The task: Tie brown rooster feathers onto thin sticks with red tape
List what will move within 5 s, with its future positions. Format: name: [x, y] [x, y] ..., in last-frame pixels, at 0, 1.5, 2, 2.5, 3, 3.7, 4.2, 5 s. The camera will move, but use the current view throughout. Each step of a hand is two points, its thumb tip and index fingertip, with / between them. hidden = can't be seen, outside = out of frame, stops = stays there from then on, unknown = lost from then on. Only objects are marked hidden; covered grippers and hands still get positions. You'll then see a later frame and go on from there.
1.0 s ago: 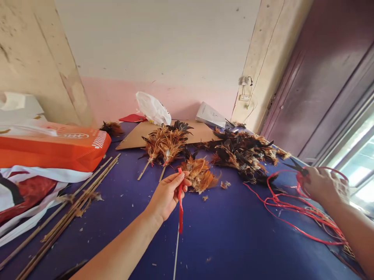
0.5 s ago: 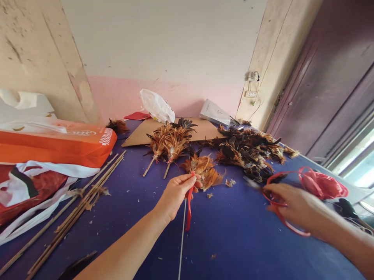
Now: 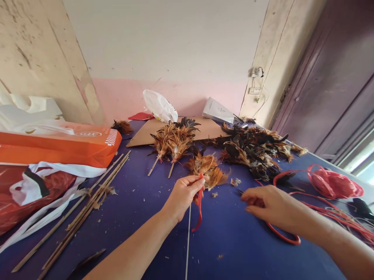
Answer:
cut strip of red tape: [199, 203] [206, 200] [206, 203] [208, 205] [210, 201] [209, 206] [211, 205] [204, 196]
left hand: [205, 180]/[209, 178] [208, 188]/[210, 186] [207, 187]/[208, 189] [206, 186]/[209, 187] [212, 195]/[211, 189] [210, 190]/[214, 191] [209, 189]/[215, 186] [207, 188]/[208, 191]

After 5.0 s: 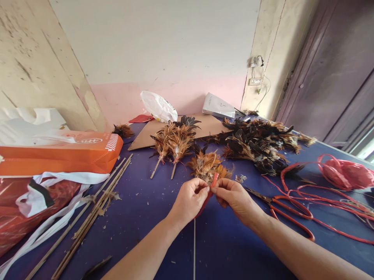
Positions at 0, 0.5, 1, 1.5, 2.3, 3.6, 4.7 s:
cut strip of red tape: [207, 197] [206, 192] [207, 194] [207, 188] [209, 186] [218, 198] [209, 212]
left hand: [209, 188]/[211, 191] [210, 183]/[209, 189] [212, 184]/[211, 191] [207, 182]/[208, 187] [207, 182]/[206, 186] [221, 209]/[222, 207] [202, 179]/[202, 184]
right hand: [212, 187]/[217, 192] [217, 182]/[217, 187] [218, 181]/[217, 186] [217, 181]/[218, 187] [217, 181]/[217, 185] [220, 176]/[222, 184] [207, 210]/[208, 214]

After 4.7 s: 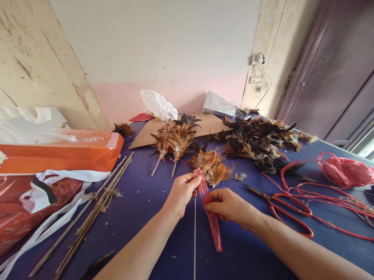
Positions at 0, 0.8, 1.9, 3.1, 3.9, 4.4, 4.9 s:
cut strip of red tape: [209, 208] [208, 239] [210, 232] stops
left hand: [203, 176]/[202, 181] [208, 197]/[207, 200] [215, 180]/[215, 170] [196, 164]/[197, 165] [196, 164]/[194, 160] [213, 169]/[210, 177] [207, 168]/[206, 168]
right hand: [207, 207]/[208, 211] [223, 234]/[234, 241] [225, 175]/[220, 169] [220, 171]/[213, 165] [216, 171]/[216, 168] stops

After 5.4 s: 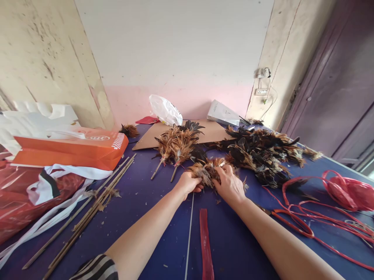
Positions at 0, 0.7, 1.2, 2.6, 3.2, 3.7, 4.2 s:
small bunch of brown feathers: [201, 172] [196, 171] [193, 172] [203, 165] [204, 167] [202, 171] [202, 173]
left hand: [203, 179]/[204, 179] [202, 175]/[202, 175] [201, 175]/[200, 176] [203, 170]/[204, 173] [202, 178]/[201, 178] [203, 181]/[203, 182] [203, 183]/[201, 186]
right hand: [215, 179]/[215, 171] [212, 181]/[203, 175] [210, 187]/[200, 175] [207, 175]/[207, 181] [207, 177]/[206, 180] [205, 181]/[207, 186] [207, 180]/[211, 185]

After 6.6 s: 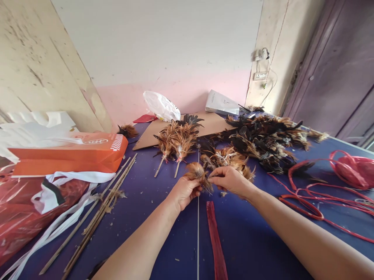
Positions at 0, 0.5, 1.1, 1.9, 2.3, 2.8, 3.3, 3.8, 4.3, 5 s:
small bunch of brown feathers: [198, 174] [199, 173] [200, 168] [199, 167] [199, 167] [197, 166] [194, 165] [193, 164] [190, 165] [184, 165]
left hand: [207, 180]/[203, 178] [208, 179]/[205, 179] [205, 174]/[206, 177] [206, 175]/[210, 179] [206, 174]/[212, 175] [205, 173]/[211, 174] [202, 171]/[206, 172] [200, 171]/[206, 172] [200, 171]/[204, 171] [194, 169]/[194, 170]
right hand: [209, 179]/[210, 182] [207, 176]/[210, 181] [206, 180]/[211, 185] [206, 178]/[212, 185] [208, 178]/[212, 185] [207, 179]/[207, 190] [205, 183]/[209, 192] [206, 184]/[210, 192] [206, 183]/[207, 187] [214, 174]/[217, 177]

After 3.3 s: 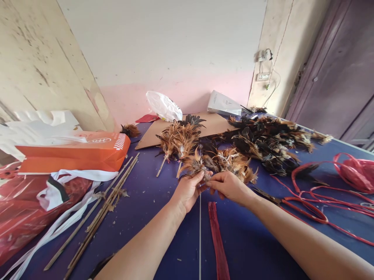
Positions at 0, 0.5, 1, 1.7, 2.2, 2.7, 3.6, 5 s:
small bunch of brown feathers: [196, 166] [196, 165] [192, 165] [187, 165] [198, 166] stops
left hand: [204, 171]/[209, 172] [203, 171]/[208, 173] [203, 171]/[206, 171] [196, 170]/[196, 171] [207, 173]/[206, 175] [211, 177]/[210, 179] stops
right hand: [207, 183]/[212, 192] [208, 185]/[213, 193] [208, 183]/[209, 187] [217, 175]/[219, 178] [211, 176]/[212, 180] [211, 178]/[208, 177] [212, 175]/[211, 178] [211, 175]/[210, 180]

